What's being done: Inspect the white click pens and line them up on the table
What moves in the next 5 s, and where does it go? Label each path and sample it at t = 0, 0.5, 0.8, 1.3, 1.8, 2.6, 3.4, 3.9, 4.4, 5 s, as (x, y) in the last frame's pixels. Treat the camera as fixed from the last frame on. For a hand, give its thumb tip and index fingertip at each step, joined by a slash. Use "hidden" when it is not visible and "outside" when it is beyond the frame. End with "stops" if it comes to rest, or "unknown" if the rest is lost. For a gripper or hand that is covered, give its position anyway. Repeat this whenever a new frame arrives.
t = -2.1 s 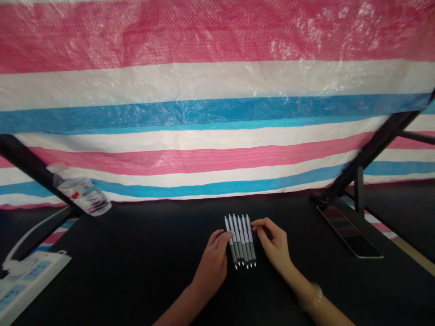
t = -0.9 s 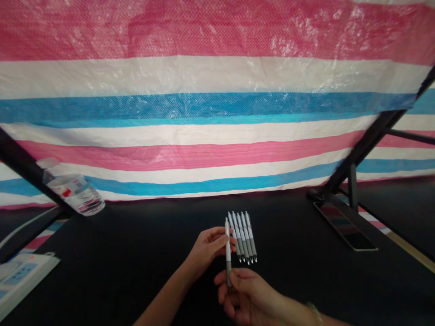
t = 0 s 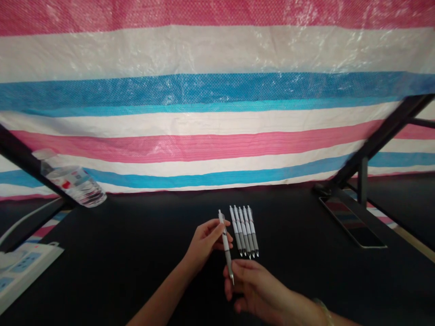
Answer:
white click pen with grey grip: (226, 246) (228, 248) (227, 248) (227, 249) (228, 248) (218, 239) (224, 246) (229, 248) (227, 249) (225, 245)
left hand: (227, 224)/(230, 225) (231, 226)/(233, 227) (230, 226)/(232, 226) (229, 225)/(232, 226) (229, 224)/(232, 226) (210, 211)/(212, 209) (220, 217)/(221, 218) (229, 228)/(230, 230) (225, 226)/(228, 228) (224, 225)/(225, 226)
right hand: (231, 268)/(226, 276) (232, 269)/(224, 273) (231, 267)/(224, 272) (231, 268)/(226, 273) (231, 274)/(227, 271) (228, 292)/(231, 285) (229, 284)/(233, 280) (232, 265)/(234, 275) (230, 272)/(228, 281) (231, 267)/(226, 278)

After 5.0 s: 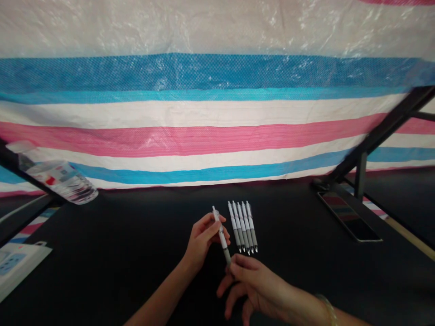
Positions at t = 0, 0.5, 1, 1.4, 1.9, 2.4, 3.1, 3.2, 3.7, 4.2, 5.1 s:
white click pen with grey grip: (224, 242) (225, 243) (226, 242) (227, 245) (227, 246) (221, 240) (219, 230) (220, 234) (230, 236) (230, 233) (234, 231)
left hand: (222, 221)/(224, 222) (223, 221)/(225, 222) (227, 223)/(230, 222) (230, 224)/(224, 207) (229, 223)/(224, 211) (221, 216)/(216, 205) (222, 221)/(213, 199) (222, 225)/(216, 201) (224, 233)/(235, 231) (224, 234)/(236, 227) (226, 220)/(231, 219)
right hand: (230, 264)/(225, 274) (230, 267)/(229, 277) (230, 267)/(228, 289) (239, 296)/(216, 278) (247, 298)/(216, 277) (245, 309)/(217, 291) outside (241, 314)/(220, 321) (241, 253)/(232, 252) (236, 261)/(236, 268) (260, 251)/(258, 251)

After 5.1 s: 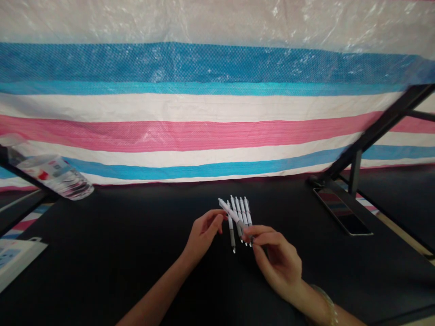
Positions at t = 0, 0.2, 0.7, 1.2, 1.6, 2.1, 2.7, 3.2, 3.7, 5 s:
white click pen with grey grip: (237, 220) (221, 227) (227, 240) (227, 239) (223, 240) (225, 241) (224, 241) (225, 241) (226, 241) (221, 240)
left hand: (223, 215)/(228, 214) (215, 209)/(219, 209) (226, 221)/(227, 219) (227, 220)/(226, 220) (226, 216)/(226, 217) (226, 218)/(226, 218) (225, 217)/(225, 217) (225, 217)/(225, 217) (225, 216)/(225, 217) (213, 207)/(212, 209)
right hand: (256, 245)/(255, 245) (240, 270)/(232, 273) (232, 259)/(224, 286) (227, 260)/(228, 282) (227, 272)/(223, 269) (228, 265)/(221, 268) (231, 255)/(222, 266) (226, 272)/(228, 274) (228, 274)/(233, 271) (227, 278)/(231, 278)

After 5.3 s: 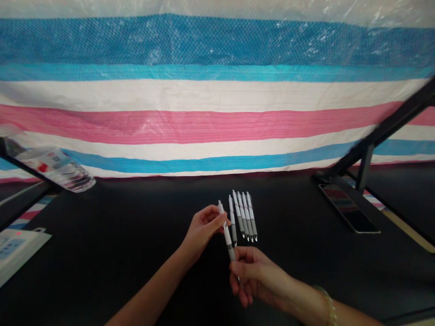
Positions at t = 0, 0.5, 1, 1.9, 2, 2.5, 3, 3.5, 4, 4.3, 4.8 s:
white click pen with grey grip: (228, 240) (224, 235) (224, 234) (222, 231) (224, 230) (223, 231) (224, 234) (225, 237) (226, 237) (225, 236) (221, 220)
left hand: (230, 215)/(226, 218) (223, 211)/(223, 212) (220, 209)/(220, 210) (220, 209)/(219, 210) (220, 208)/(219, 210) (219, 209)/(219, 210) (223, 212)/(224, 213) (226, 214)/(221, 204) (227, 214)/(221, 204) (224, 212)/(219, 203) (220, 209)/(218, 199)
right hand: (230, 264)/(234, 266) (233, 249)/(220, 258) (228, 258)/(229, 265) (234, 249)/(225, 267) (231, 256)/(228, 266) (230, 254)/(226, 268) (229, 258)/(228, 286) (246, 290)/(217, 275) (245, 291)/(217, 278) (244, 290)/(217, 279) (242, 298)/(222, 300)

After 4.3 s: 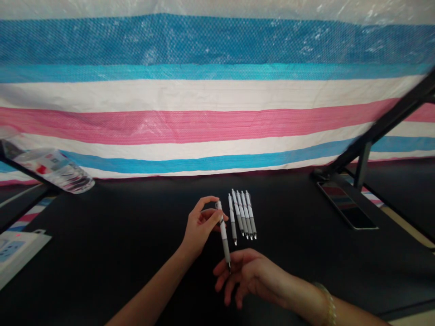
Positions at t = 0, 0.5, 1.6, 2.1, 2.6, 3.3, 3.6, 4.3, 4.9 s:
white click pen with grey grip: (224, 235) (220, 219) (223, 212) (229, 215) stops
white click pen with grey grip: (238, 212) (238, 212) (235, 212) (237, 213) (237, 210) (253, 210) (236, 225) (222, 233) (226, 234)
left hand: (223, 210)/(218, 202) (218, 208)/(217, 198) (237, 241)/(238, 231) (238, 243)/(237, 235) (238, 244)/(237, 234) (238, 243)/(239, 233) (226, 212)/(225, 211) (219, 210)/(223, 203) (228, 214)/(225, 217)
right hand: (244, 287)/(217, 277) (242, 294)/(222, 297) (242, 240)/(235, 237) (239, 238)/(238, 241) (238, 241)/(238, 242) (263, 220)/(259, 222) (262, 272)/(251, 274) (230, 251)/(212, 262) (225, 258)/(229, 274)

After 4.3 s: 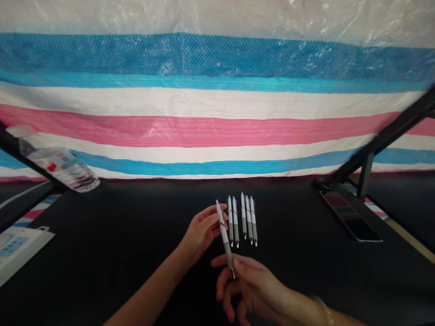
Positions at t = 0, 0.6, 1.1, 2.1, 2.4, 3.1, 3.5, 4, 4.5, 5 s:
left hand: (222, 214)/(226, 208) (231, 219)/(228, 223) (229, 217)/(229, 217) (230, 217)/(229, 216) (229, 216)/(229, 217) (230, 216)/(229, 218) (213, 204)/(212, 204) (220, 209)/(219, 210) (229, 216)/(228, 217) (225, 214)/(224, 215)
right hand: (232, 258)/(213, 268) (227, 264)/(231, 281) (233, 254)/(222, 266) (231, 260)/(223, 269) (230, 262)/(223, 270) (229, 272)/(231, 276) (227, 297)/(228, 286) (228, 289)/(231, 281) (234, 258)/(222, 276) (234, 255)/(223, 268)

